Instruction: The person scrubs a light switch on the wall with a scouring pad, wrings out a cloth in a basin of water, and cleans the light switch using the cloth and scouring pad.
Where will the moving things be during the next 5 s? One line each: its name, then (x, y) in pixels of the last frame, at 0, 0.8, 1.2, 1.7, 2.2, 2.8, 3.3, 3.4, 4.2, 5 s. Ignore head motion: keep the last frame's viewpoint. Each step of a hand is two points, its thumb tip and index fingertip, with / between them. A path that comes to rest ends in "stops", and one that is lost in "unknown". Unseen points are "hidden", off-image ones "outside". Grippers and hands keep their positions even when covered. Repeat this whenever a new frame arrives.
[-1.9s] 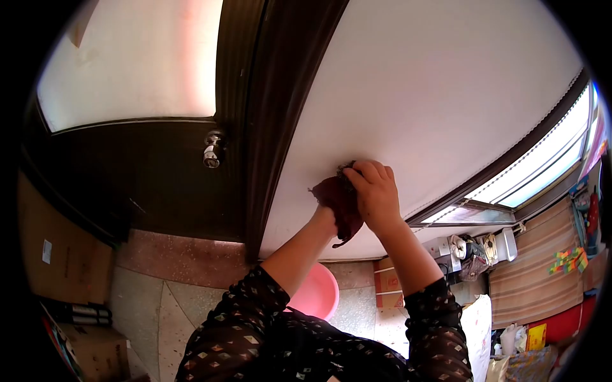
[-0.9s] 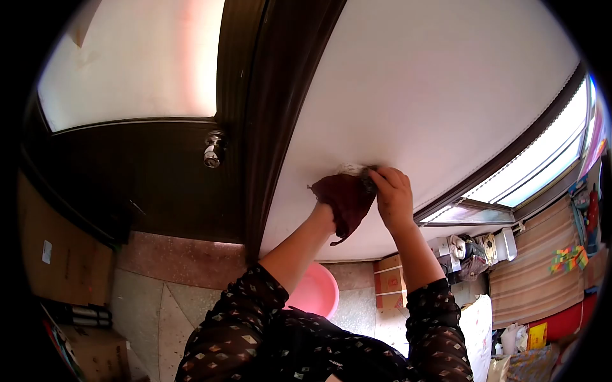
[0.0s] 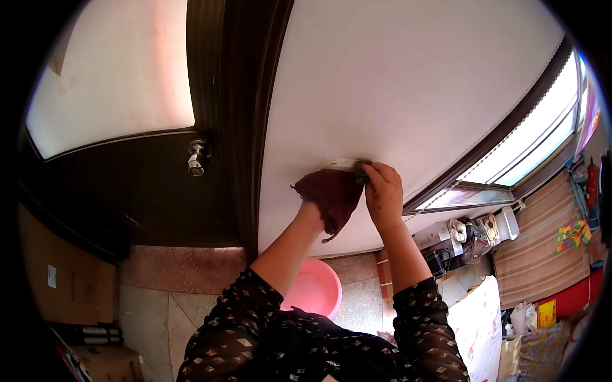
dark red cloth: (331, 195) (329, 195) (330, 197) (325, 225) (331, 228) (320, 219) (309, 221) (308, 217) (307, 210) (306, 210)
steel wool scouring pad: (361, 172) (378, 198) (378, 209) (378, 234) (353, 218) (364, 214) (363, 176) (356, 174) (354, 174) (351, 176)
left hand: (346, 183)/(356, 183) (352, 195)/(350, 194) (354, 198)/(354, 191) (348, 227)/(353, 218) (351, 219)/(364, 210) (339, 215)/(348, 203) (333, 221)/(335, 211) (332, 218)/(334, 209) (330, 207)/(332, 199) (312, 194)/(327, 195)
right hand: (372, 183)/(366, 167) (386, 189)/(387, 179) (394, 200)/(387, 190) (393, 230)/(381, 220) (361, 229)/(368, 207) (362, 215)/(376, 203) (362, 184)/(375, 168) (356, 182)/(366, 170) (361, 172)/(368, 174) (360, 168)/(364, 175)

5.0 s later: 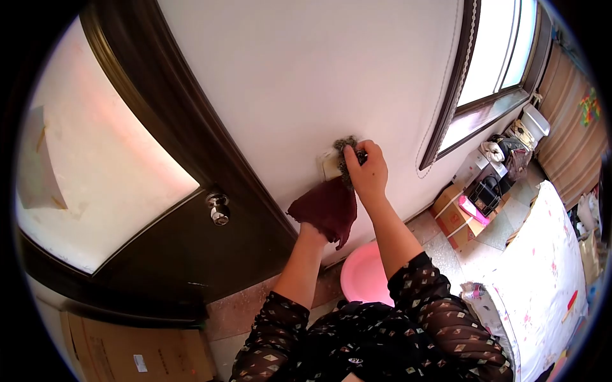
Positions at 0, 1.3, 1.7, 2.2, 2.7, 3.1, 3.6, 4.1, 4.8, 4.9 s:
steel wool scouring pad: (348, 159) (359, 154) (361, 153) (362, 158) (348, 158) (349, 155) (362, 153) (372, 160) (365, 159) (359, 161)
left hand: (324, 192)/(339, 185) (321, 194)/(332, 188) (346, 202)/(346, 193) (347, 200)/(349, 193) (350, 197)/(350, 190) (339, 197)/(349, 192) (331, 191)/(339, 186) (355, 198)/(356, 191) (345, 200)/(347, 191) (343, 202)/(345, 194)
right hand: (351, 147)/(360, 151) (357, 144)/(366, 146) (359, 142)/(368, 145) (363, 143)/(370, 146) (353, 145)/(362, 149) (354, 143)/(362, 147) (363, 141)/(368, 145) (373, 144)/(376, 152) (364, 145)/(371, 146) (359, 149)/(366, 148)

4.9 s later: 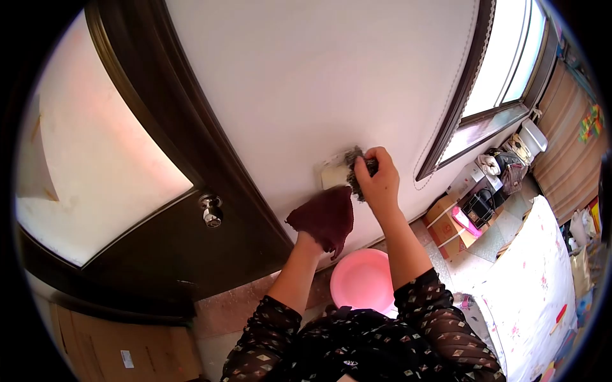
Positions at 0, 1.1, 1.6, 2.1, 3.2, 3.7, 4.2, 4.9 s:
dark red cloth: (323, 217) (315, 232) (320, 232) (315, 236) (316, 236) (323, 240) (338, 242) (350, 241)
steel wool scouring pad: (359, 172) (319, 175) (345, 166) (314, 178) (315, 182) (391, 230) (395, 246) (397, 260)
left hand: (339, 211)/(342, 203) (334, 223)/(336, 214) (343, 225)/(342, 215) (333, 233)/(330, 222) (339, 225)/(340, 221) (344, 236)/(344, 228) (341, 238)/(350, 222) (344, 235)/(353, 220)
right hand: (359, 159)/(367, 159) (325, 168)/(328, 167) (351, 161)/(352, 158) (321, 172)/(322, 169) (321, 180)/(322, 176) (399, 212)/(385, 214) (419, 227)/(394, 229) (403, 237)/(384, 240)

